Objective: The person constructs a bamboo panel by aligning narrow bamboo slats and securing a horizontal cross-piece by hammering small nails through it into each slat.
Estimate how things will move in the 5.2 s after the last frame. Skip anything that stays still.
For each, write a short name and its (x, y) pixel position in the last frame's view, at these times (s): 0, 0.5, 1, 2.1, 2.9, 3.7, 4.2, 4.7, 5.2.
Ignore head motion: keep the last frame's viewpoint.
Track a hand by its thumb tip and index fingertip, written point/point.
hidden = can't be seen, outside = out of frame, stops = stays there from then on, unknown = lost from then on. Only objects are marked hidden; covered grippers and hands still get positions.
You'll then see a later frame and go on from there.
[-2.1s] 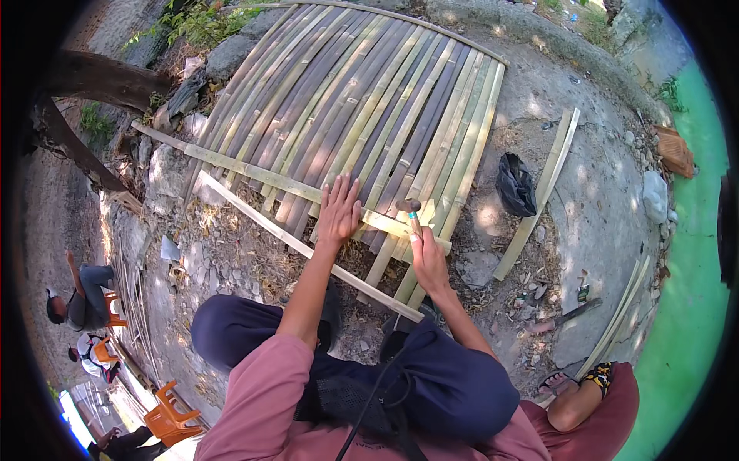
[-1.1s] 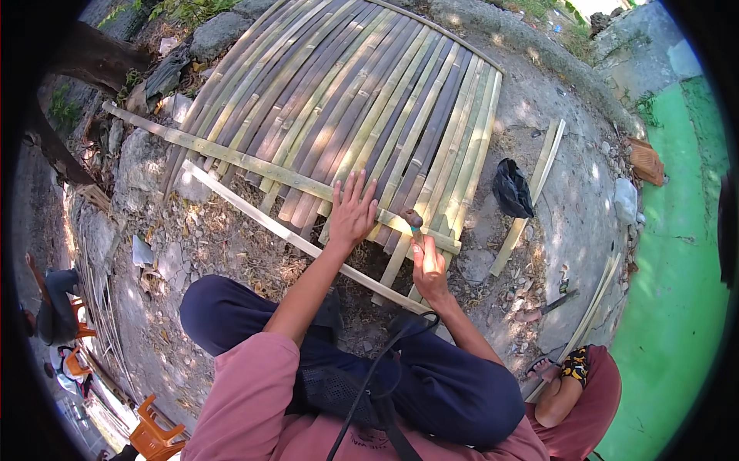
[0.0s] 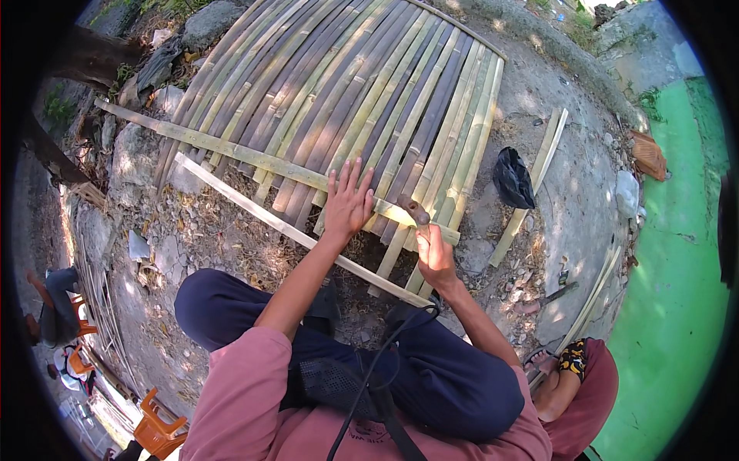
hammer with teal handle: (423, 227) (408, 221) (424, 216) (424, 221) (413, 217) (431, 214) (415, 214) (415, 216) (425, 211)
left hand: (370, 193)/(370, 168) (372, 191)/(373, 167) (369, 192)/(372, 168) (393, 211)/(389, 206) stops
right hand: (416, 238)/(420, 227) (413, 236)/(416, 228) (423, 232)/(426, 226) (431, 235)/(435, 227) (422, 231)/(424, 219) stops

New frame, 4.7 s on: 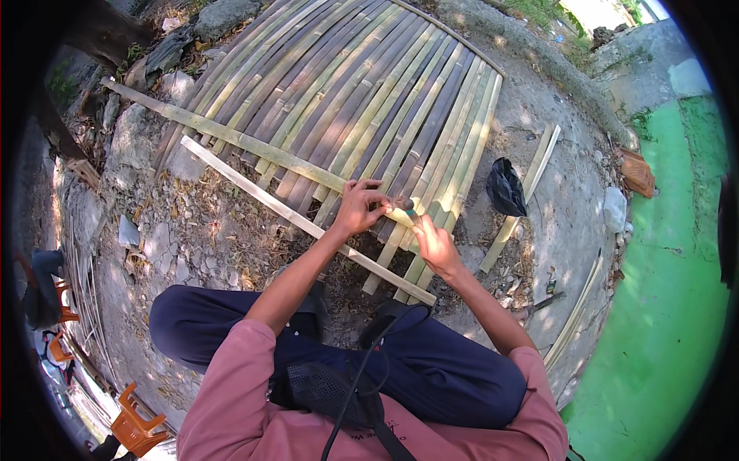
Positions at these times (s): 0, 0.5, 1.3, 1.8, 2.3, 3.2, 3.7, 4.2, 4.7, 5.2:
hammer with teal handle: (412, 216) (423, 211) (415, 217) (427, 210) (416, 216) (394, 250) (423, 258) (510, 237) (513, 262) (490, 233)
pale narrow bamboo slat: (300, 222) (300, 222) (300, 222) (300, 222) (300, 222) (296, 216) (335, 156) (514, 200) (531, 223) (524, 218)
left hand: (388, 211)/(387, 206) (389, 212)/(387, 207) (390, 211)/(387, 206) (390, 211)/(387, 207) (388, 209)/(385, 205) (372, 200)/(382, 185) (315, 108)/(325, 92) (346, 168)/(353, 153) (344, 180)/(345, 164) unknown
right hand: (421, 226)/(424, 220) (419, 226)/(425, 218) (417, 228)/(424, 218) (421, 222)/(425, 212) (418, 226)/(421, 220) (384, 274)/(404, 253) (418, 266)/(434, 255) (487, 240)/(498, 245) (504, 258)/(513, 264) (482, 241)/(480, 238)

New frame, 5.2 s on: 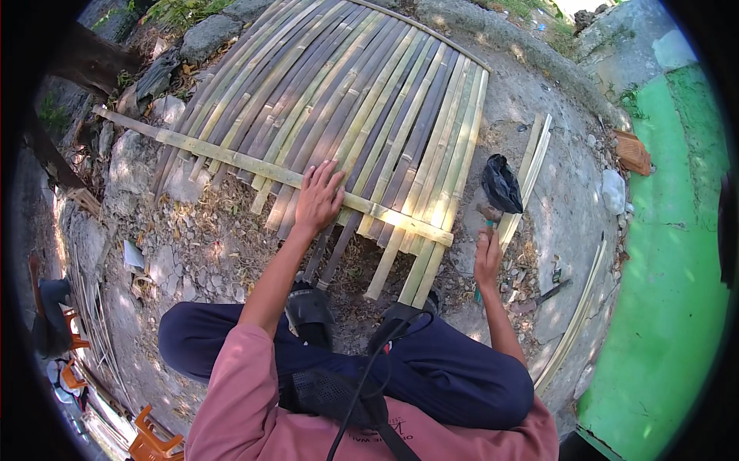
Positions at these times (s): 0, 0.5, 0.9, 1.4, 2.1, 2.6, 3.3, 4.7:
hammer with teal handle: (488, 227) (412, 221) (409, 219) (424, 223) (402, 221) (428, 217) (404, 221) (421, 223)
right hand: (481, 236)/(480, 233) (411, 233)/(410, 231) (410, 234)/(410, 228) (416, 233)/(417, 226) stops

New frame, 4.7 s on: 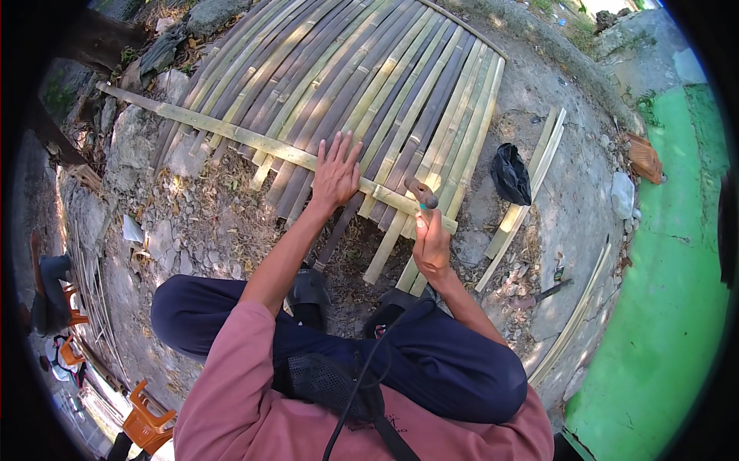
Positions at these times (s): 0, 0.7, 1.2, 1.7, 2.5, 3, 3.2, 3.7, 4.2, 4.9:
hammer with teal handle: (425, 210) (430, 202) (405, 205) (472, 214) (477, 227) (491, 224) (484, 224) (494, 212) (430, 205) (444, 206)
bamboo slat panel with cross-piece: (345, 96) (345, 96) (345, 96) (345, 96) (348, 91) (356, 85) (350, 85) (357, 89) stops
left hand: (356, 165)/(361, 141) (354, 165)/(358, 143) (356, 164)/(359, 142) (354, 161)/(352, 144) (261, 163)/(269, 174) (274, 164)/(282, 180) (276, 167)/(278, 180) (378, 177)/(372, 149) (385, 177)/(377, 150) (385, 177)/(377, 149)
right hand: (418, 218)/(421, 210) (418, 216)/(421, 213) (413, 217)/(417, 211) (461, 213)/(471, 218) (457, 220)/(474, 221) (468, 214)/(485, 215) (466, 212)/(481, 215) (483, 210)/(481, 208) (430, 213)/(433, 203) (437, 211)/(441, 206)

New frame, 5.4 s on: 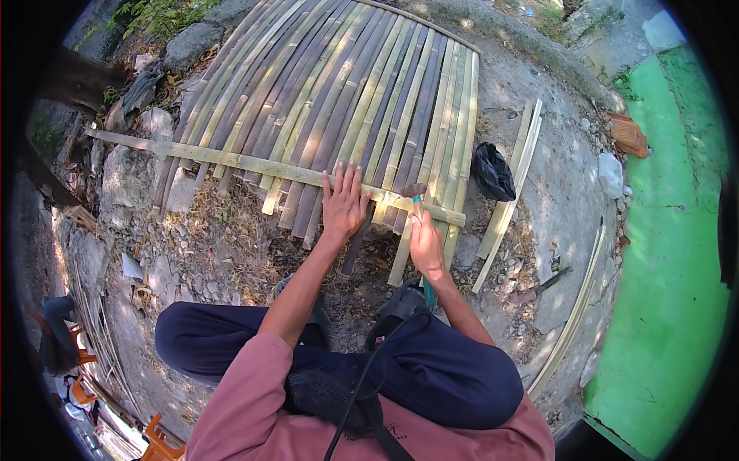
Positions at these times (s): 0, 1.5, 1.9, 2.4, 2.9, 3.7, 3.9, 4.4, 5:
hammer with teal handle: (418, 210) (413, 209) (418, 210) (432, 203) (447, 210) (435, 209) (439, 204) (444, 208) (411, 215)
right hand: (417, 215)/(418, 215) (410, 216)/(415, 215) (414, 213)/(417, 212) (426, 207)/(424, 209) (428, 208)/(428, 207) (415, 209)/(415, 217) (427, 207)/(424, 212) (433, 211)/(434, 209) (414, 227)/(420, 218)

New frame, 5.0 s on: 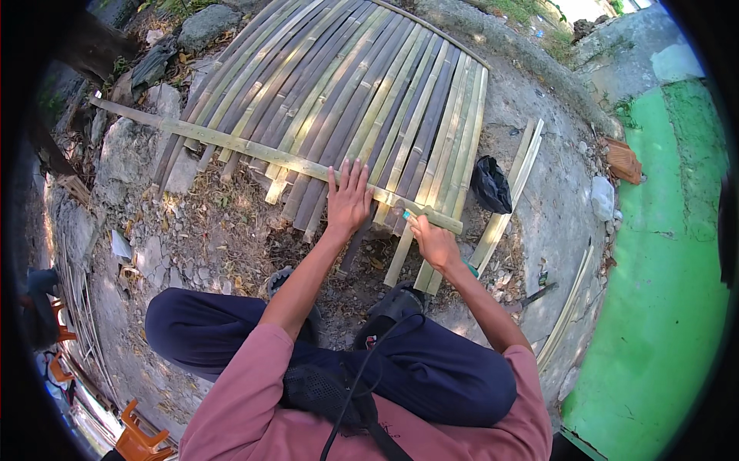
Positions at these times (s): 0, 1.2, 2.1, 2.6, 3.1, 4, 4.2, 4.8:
hammer with teal handle: (412, 219) (424, 214) (432, 206) (442, 215) (435, 184) (452, 222) (432, 196) (481, 138)
right hand: (415, 232)/(421, 224) (422, 220)/(430, 210) (431, 217)/(434, 206) (430, 211)/(436, 203) (435, 188)/(440, 184) (446, 216)/(449, 205) (438, 201)/(442, 191) (478, 139)/(470, 143)

